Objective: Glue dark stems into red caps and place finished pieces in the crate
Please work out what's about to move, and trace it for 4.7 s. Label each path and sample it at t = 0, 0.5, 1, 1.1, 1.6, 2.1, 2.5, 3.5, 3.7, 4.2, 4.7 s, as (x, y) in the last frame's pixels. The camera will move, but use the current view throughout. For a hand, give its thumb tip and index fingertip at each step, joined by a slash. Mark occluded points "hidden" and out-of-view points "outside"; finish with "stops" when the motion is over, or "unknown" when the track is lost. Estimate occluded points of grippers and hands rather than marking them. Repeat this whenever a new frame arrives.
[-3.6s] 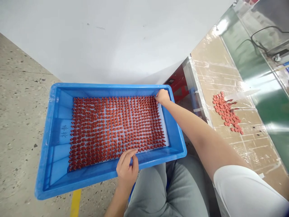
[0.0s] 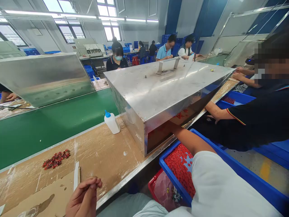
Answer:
dark red stem: hidden hidden hidden hidden hidden hidden hidden hidden (68, 149) (59, 158) (8, 215)

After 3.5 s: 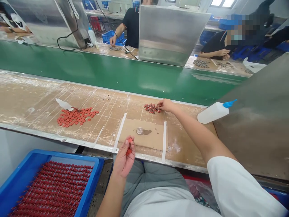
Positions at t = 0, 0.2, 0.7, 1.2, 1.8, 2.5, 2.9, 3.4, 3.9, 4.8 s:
handful of red caps: (129, 151) (127, 150) hidden hidden hidden hidden hidden (135, 161) (137, 166) hidden
red round cap: (131, 140) (128, 139) (127, 136) (130, 134) (129, 136) (129, 136) (129, 136) (137, 145) (139, 148) (137, 148)
dark red stem: hidden (159, 106) (162, 110) (142, 125) (140, 126) (140, 127) (146, 123) (149, 135) (144, 146) (141, 148)
left hand: (128, 143)/(128, 137) (127, 143)/(126, 136) (126, 139)/(125, 133) (129, 137)/(128, 132) (128, 138)/(129, 134) (128, 137)/(129, 133) (129, 138)/(129, 134) (137, 148)/(137, 142) (138, 151)/(137, 145) (137, 152)/(136, 145)
right hand: (158, 108)/(158, 105) (161, 108)/(159, 108) (162, 108)/(161, 106) (143, 126)/(143, 123) (142, 128)/(140, 126) (142, 128)/(140, 126) (147, 123)/(148, 120) (151, 134)/(148, 134) (146, 150)/(146, 145) (143, 152)/(142, 148)

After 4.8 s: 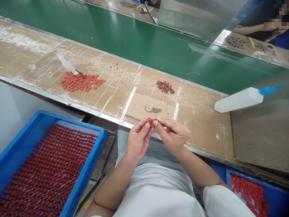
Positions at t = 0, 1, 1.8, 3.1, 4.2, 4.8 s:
handful of red caps: hidden (140, 131) (147, 139) hidden hidden hidden
red round cap: (149, 121) (149, 122) (150, 121) (159, 123) (171, 120) (174, 124)
dark red stem: (155, 120) (154, 122) (155, 120) (162, 122) (175, 120) (179, 122)
left hand: (149, 125)/(147, 119) (149, 125)/(147, 119) (150, 124)/(149, 119) (157, 125)/(157, 124) (170, 126)/(168, 121) (173, 129)/(170, 126)
right hand: (156, 126)/(158, 120) (155, 127)/(156, 122) (155, 125)/(156, 120) (161, 126)/(162, 122) (170, 125)/(173, 121) (173, 126)/(175, 122)

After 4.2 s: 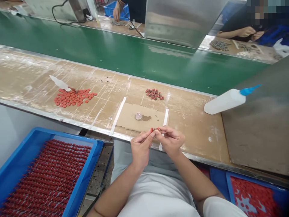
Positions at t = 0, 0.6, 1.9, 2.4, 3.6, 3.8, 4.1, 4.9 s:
handful of red caps: hidden hidden (143, 141) (146, 140) (120, 146) (104, 153) (86, 158) (101, 148)
red round cap: (152, 130) (154, 133) hidden hidden (186, 110) stops
dark red stem: (157, 129) (160, 131) (193, 111) hidden (188, 108) stops
red round cap: hidden hidden hidden (187, 110) (122, 113) (100, 105) (90, 97) hidden
left hand: (154, 134)/(153, 130) (157, 138)/(155, 134) (141, 132)/(143, 127) (141, 129)/(147, 124) (115, 137)/(120, 133) (98, 144)/(102, 139) (81, 151)/(82, 146) (93, 138)/(103, 129)
right hand: (155, 133)/(158, 129) (158, 134)/(160, 130) (189, 109)/(192, 105) (189, 111)/(193, 107) (122, 115)/(125, 107) (97, 108)/(101, 100) (89, 95)/(94, 94) (107, 151)/(102, 146)

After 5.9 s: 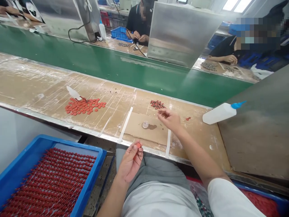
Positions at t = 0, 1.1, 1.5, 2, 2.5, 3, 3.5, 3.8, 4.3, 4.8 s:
dark red stem: hidden hidden (166, 109) (166, 110) (167, 115) (165, 116) (163, 117) (162, 118) (150, 119) (149, 120)
right hand: (159, 115)/(158, 112) (171, 115)/(168, 115) (163, 109)/(163, 108) (162, 111)/(162, 110) (166, 117)/(164, 117) (162, 119)/(161, 116) (162, 119)/(161, 117) (162, 119)/(161, 117) (150, 120)/(149, 118) (149, 122)/(148, 120)

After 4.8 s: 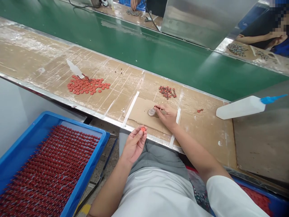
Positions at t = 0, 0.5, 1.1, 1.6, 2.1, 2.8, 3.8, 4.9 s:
red round cap: (143, 130) (141, 129) (145, 126) (148, 129) (149, 129) (147, 130) (150, 129) (158, 132)
dark red stem: (157, 107) (156, 108) (164, 106) (156, 125) (154, 127) (152, 128) (155, 129) (162, 130)
left hand: (142, 132)/(142, 127) (140, 132)/(141, 127) (144, 128)/(143, 124) (146, 131)/(147, 126) (148, 132)/(148, 126) (147, 132)/(146, 127) (150, 133)/(149, 126) (158, 135)/(156, 132)
right hand: (156, 110)/(155, 107) (155, 111)/(154, 108) (166, 106)/(165, 106) (158, 128)/(160, 122) (155, 133)/(157, 127) (153, 133)/(154, 129) (154, 133)/(156, 129) (162, 135)/(164, 130)

